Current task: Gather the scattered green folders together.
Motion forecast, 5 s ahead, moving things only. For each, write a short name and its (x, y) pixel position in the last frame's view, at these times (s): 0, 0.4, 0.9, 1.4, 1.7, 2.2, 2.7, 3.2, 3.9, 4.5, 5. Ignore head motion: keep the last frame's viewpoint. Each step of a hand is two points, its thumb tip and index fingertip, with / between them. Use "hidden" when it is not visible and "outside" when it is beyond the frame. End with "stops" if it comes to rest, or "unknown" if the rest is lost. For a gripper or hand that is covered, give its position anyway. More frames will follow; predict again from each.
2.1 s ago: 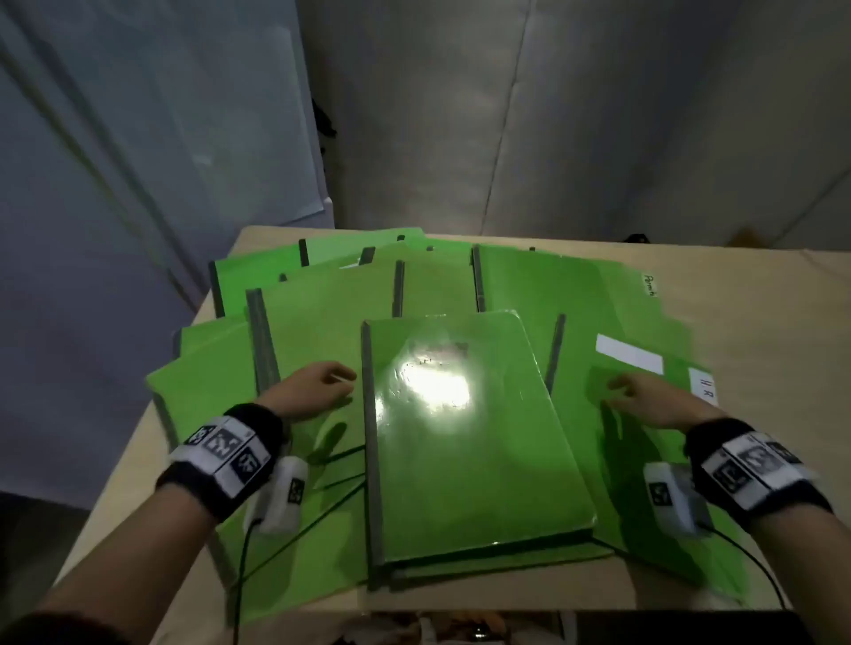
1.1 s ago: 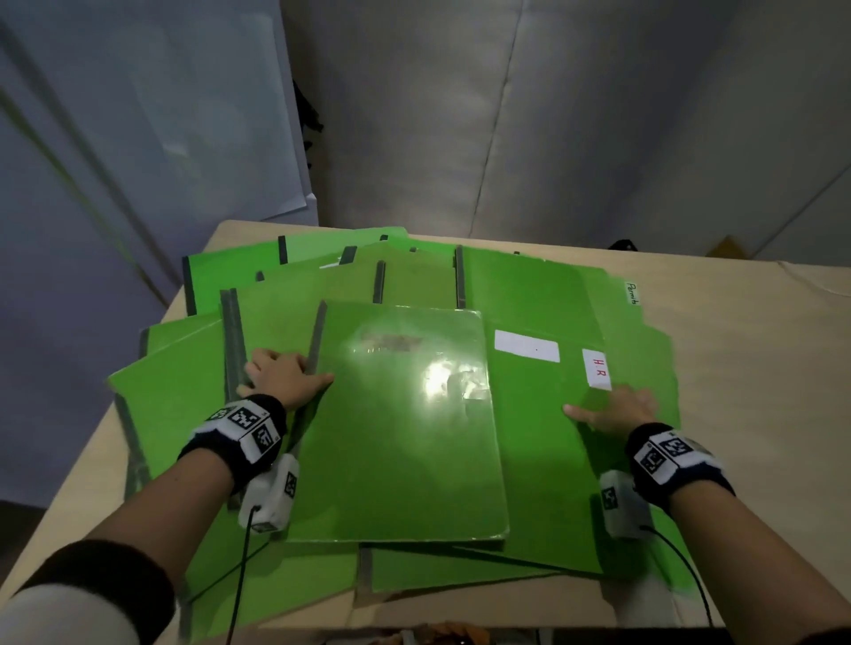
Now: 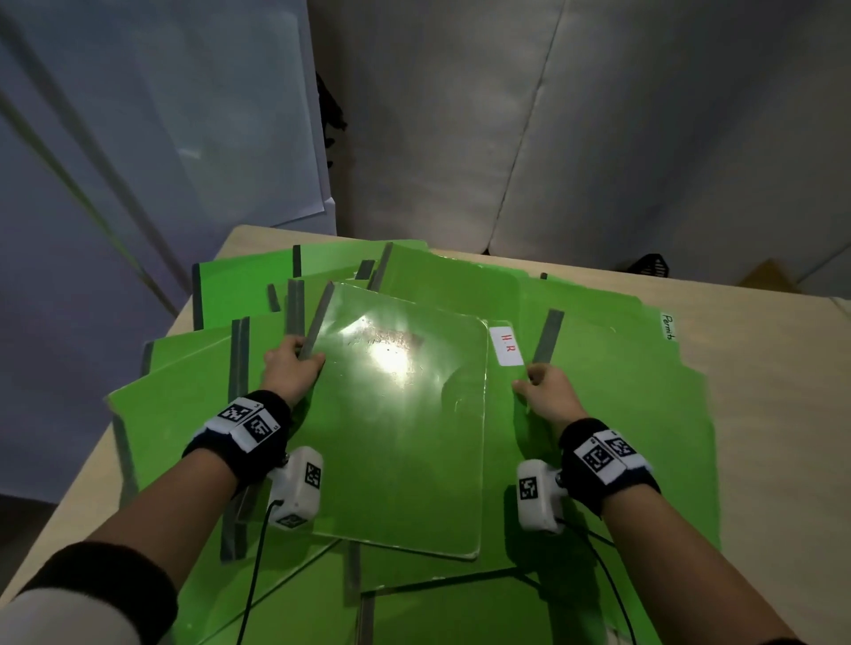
stack of green folders with scribbled cover: (396, 415) (419, 421) (431, 422) (418, 445) (437, 445) (416, 440) (375, 453) (347, 451) (356, 464) (358, 465) (362, 470)
green folder labeled HR: (503, 432) (524, 424) hidden hidden hidden hidden hidden hidden hidden hidden hidden
green folder labeled ADMIN: hidden hidden hidden hidden (644, 501) (644, 501) (608, 486) (572, 473) (528, 459) (536, 469) (554, 445)
left hand: (327, 355)/(311, 345) (351, 357)/(331, 343) (364, 364)/(356, 345) (341, 385)/(328, 369) (354, 386)/(340, 369) (352, 387)/(328, 399) (316, 405)/(278, 375) (268, 390)/(258, 377) (289, 412)/(245, 400) (279, 400)/(262, 399) (281, 395)/(261, 385)
right hand: (515, 387)/(524, 373) (536, 383)/(542, 373) (566, 410)/(593, 386) (615, 433)/(669, 447) (577, 425)/(597, 430) (488, 396)/(509, 393) (550, 433)/(578, 395) (509, 413)/(516, 377) (548, 431)/(598, 430) (534, 428)/(587, 440) (603, 397)/(622, 380)

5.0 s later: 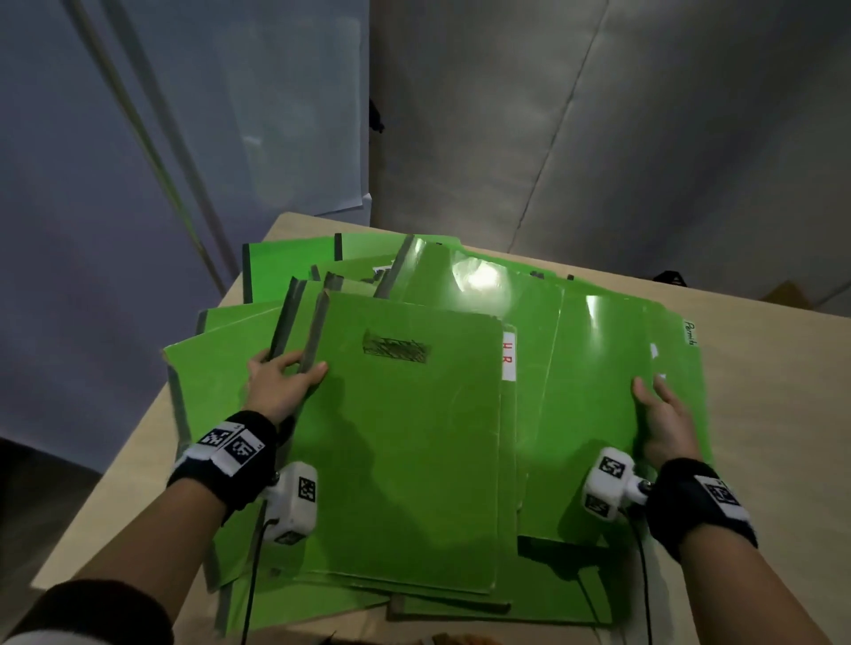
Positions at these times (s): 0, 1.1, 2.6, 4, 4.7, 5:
stack of green folders with scribbled cover: (399, 439) (427, 422) (441, 407) (416, 398) (472, 421) (482, 429)
left hand: (328, 364)/(307, 356) (363, 370)/(343, 338) (254, 366)/(207, 365) (339, 368)/(333, 357) (402, 382)/(379, 375) (415, 405)/(380, 372)
right hand: (630, 388)/(647, 375) (639, 388)/(651, 374) (517, 385)/(547, 369) (568, 424)/(620, 441) (562, 410)/(568, 399) (539, 401)/(577, 400)

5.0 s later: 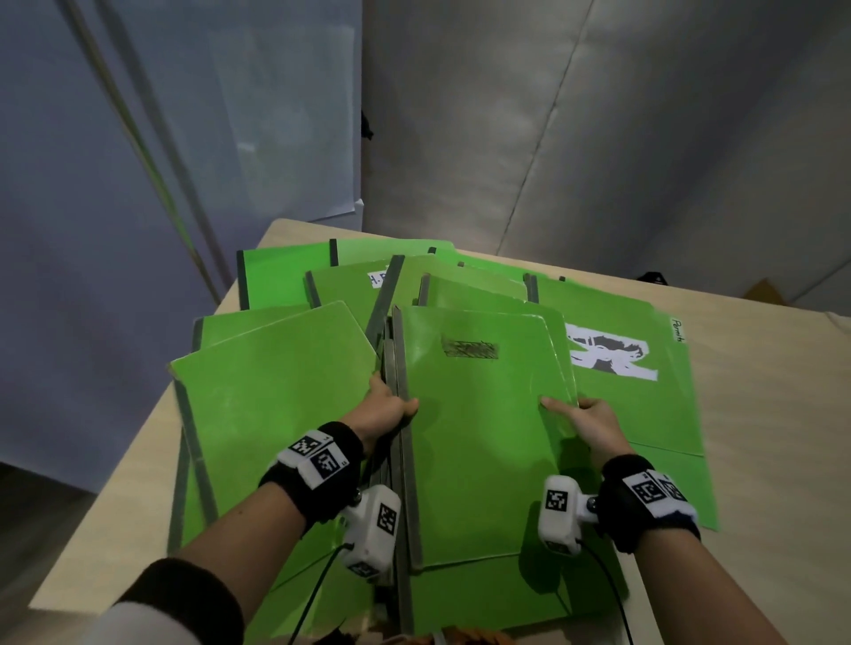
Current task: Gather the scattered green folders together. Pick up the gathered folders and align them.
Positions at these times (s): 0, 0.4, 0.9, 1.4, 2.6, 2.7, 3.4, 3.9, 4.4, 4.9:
stack of green folders with scribbled cover: (485, 428) (492, 432) (462, 420) (464, 386) (428, 392) (433, 396) (447, 380) (483, 220) (514, 230) (528, 254)
plain green folder with grey spine: (282, 412) (282, 419) (304, 431) (328, 387) hidden hidden hidden hidden hidden hidden
left hand: (419, 406)/(382, 375) (367, 388)/(336, 363) (318, 395)/(314, 363) (313, 392)/(306, 383) (370, 381)/(343, 394) (379, 385)/(351, 390) (387, 382)/(360, 370) (391, 236)/(350, 203) (406, 269)/(379, 240) (439, 293)/(401, 237)
right hand: (539, 399)/(575, 397) (548, 408)/(582, 401) (519, 396)/(549, 389) (521, 380)/(547, 387) (519, 397)/(553, 383) (507, 383)/(529, 369) (497, 394)/(543, 364) (557, 268)/(602, 238) (570, 282)/(605, 252) (574, 301)/(617, 255)

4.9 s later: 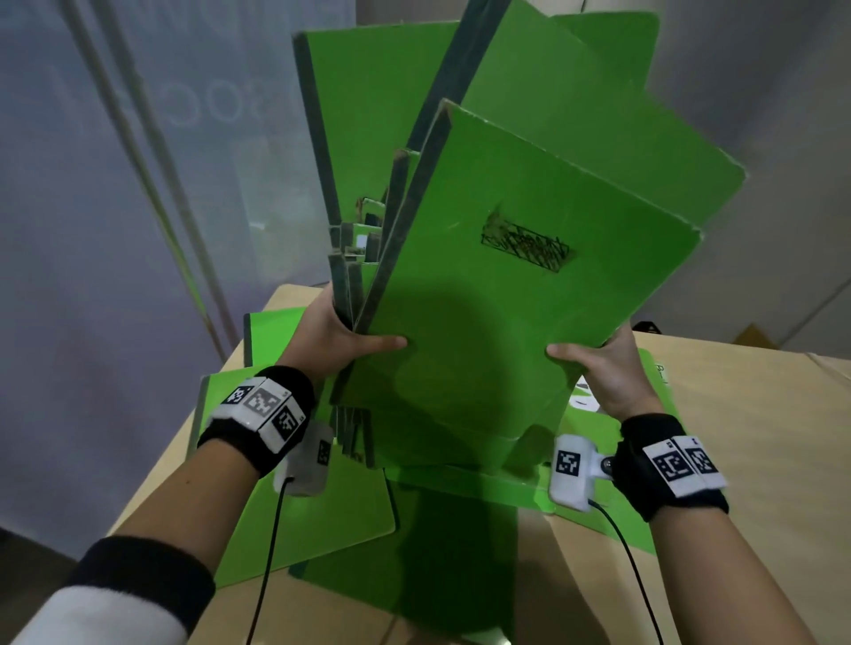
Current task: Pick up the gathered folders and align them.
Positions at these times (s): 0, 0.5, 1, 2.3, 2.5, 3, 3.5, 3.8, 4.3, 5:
stack of green folders with scribbled cover: (492, 306) (476, 363) (472, 366) (360, 451) (363, 458) (366, 416) (431, 415) (431, 425) (449, 434) (432, 498)
green folder with torn label: (599, 406) (599, 406) (599, 406) (599, 406) (599, 406) (599, 406) (570, 411) (562, 418) (529, 406) hidden
left hand: (413, 341)/(383, 296) (415, 332)/(346, 226) (421, 384)/(372, 344) (324, 424)/(268, 430) (324, 433)/(264, 444) (312, 410)/(305, 389) (381, 395)/(369, 397) (385, 401)/(359, 404) (410, 398)/(389, 392) (394, 462)/(353, 442)
right hand: (534, 345)/(576, 304) (548, 307)/(605, 245) (520, 381)/(564, 363) (420, 443)/(462, 419) (427, 443)/(475, 416) (510, 403)/(500, 401) (542, 440)/(535, 428) (572, 438)/(618, 439) (529, 417)/(528, 434) (494, 472)/(528, 478)

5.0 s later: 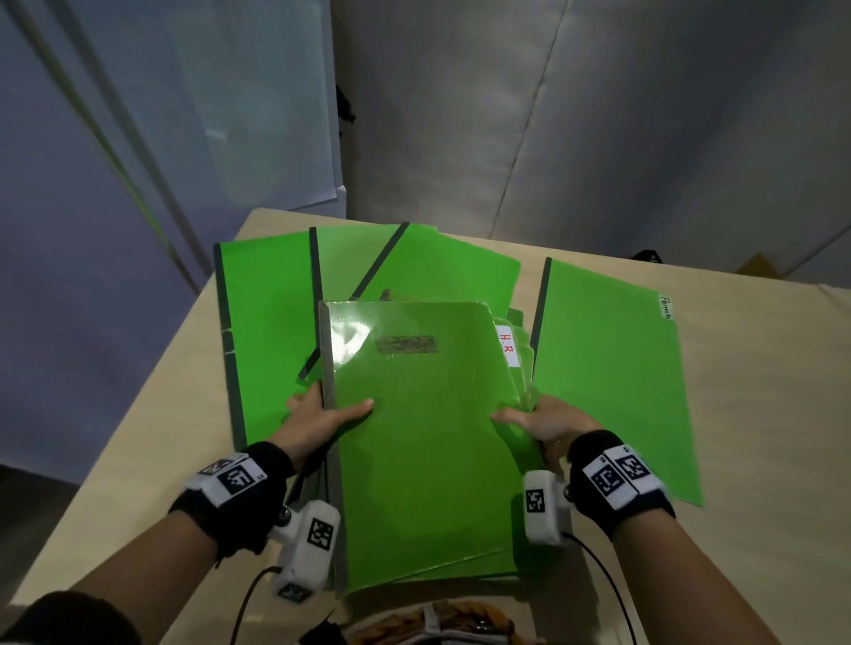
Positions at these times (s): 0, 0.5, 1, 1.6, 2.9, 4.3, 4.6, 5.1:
stack of green folders with scribbled cover: (425, 436) (422, 441) (452, 301) (481, 303) (435, 353) (375, 326) (349, 328) (331, 339)
bright green folder with small corner label: (612, 372) (612, 372) (612, 372) (612, 372) (612, 372) (612, 372) (553, 329) (501, 326)
bright green folder with dark spine: (273, 332) (273, 332) (273, 332) (273, 332) (273, 332) (273, 332) (233, 287) hidden
left hand: (385, 403)/(342, 380) (375, 414)/(331, 427) (386, 307)/(338, 265) (415, 297)/(363, 234) (399, 325)/(359, 329) (333, 306)/(304, 317) (305, 310)/(302, 320) (279, 314)/(269, 325)
right hand: (490, 411)/(524, 415) (477, 421)/(523, 419) (511, 332)/(560, 313) (528, 317)/(582, 279) (478, 335)/(514, 340) (505, 317)/(511, 308) (492, 349)/(501, 326) (509, 336)/(561, 325)

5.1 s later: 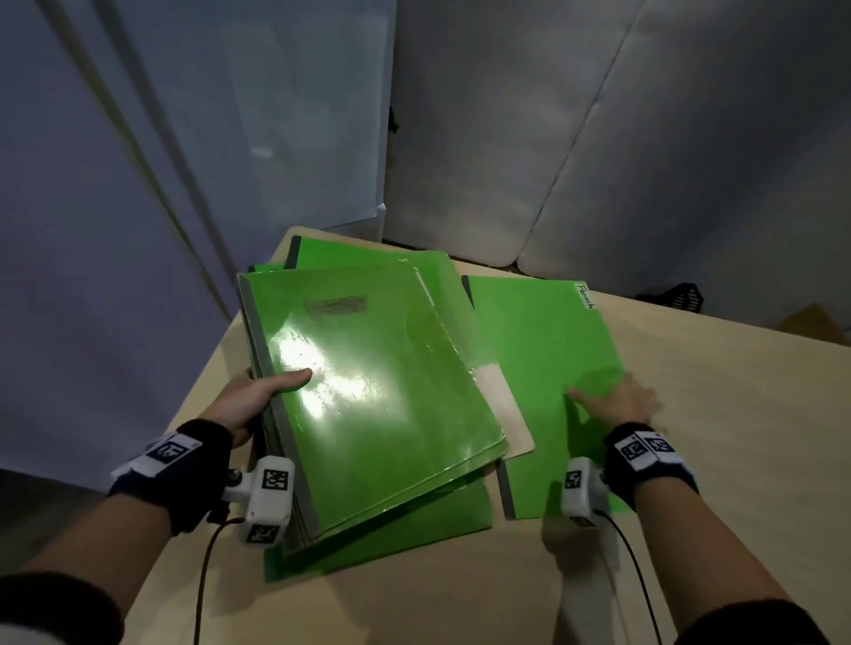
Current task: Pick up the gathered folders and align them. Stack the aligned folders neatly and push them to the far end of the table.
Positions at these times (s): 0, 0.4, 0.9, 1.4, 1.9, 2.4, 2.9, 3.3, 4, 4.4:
stack of green folders with scribbled cover: (370, 392) (389, 379) (390, 383) (387, 356) (439, 408) (463, 403) (501, 328) (556, 307) (595, 375) (572, 379)
bright green folder with small corner label: (552, 386) (554, 391) (559, 400) (549, 364) (531, 356) hidden hidden hidden hidden hidden
left hand: (319, 369)/(303, 368) (343, 355)/(320, 352) (342, 364)/(328, 359) (325, 346)/(330, 349) (396, 371)/(371, 375) (416, 383)/(354, 340) (425, 351)/(399, 303) (471, 365)/(424, 269) (570, 331)/(444, 187) (554, 334)/(421, 188)
right hand: (558, 396)/(615, 387) (572, 412)/(640, 411) (574, 409)/(638, 400) (571, 398)/(580, 391) (514, 396)/(537, 399) (521, 444)/(544, 416) (566, 408)/(594, 351) (596, 399)/(644, 317) (824, 358)/(760, 262) (787, 277)/(824, 227)

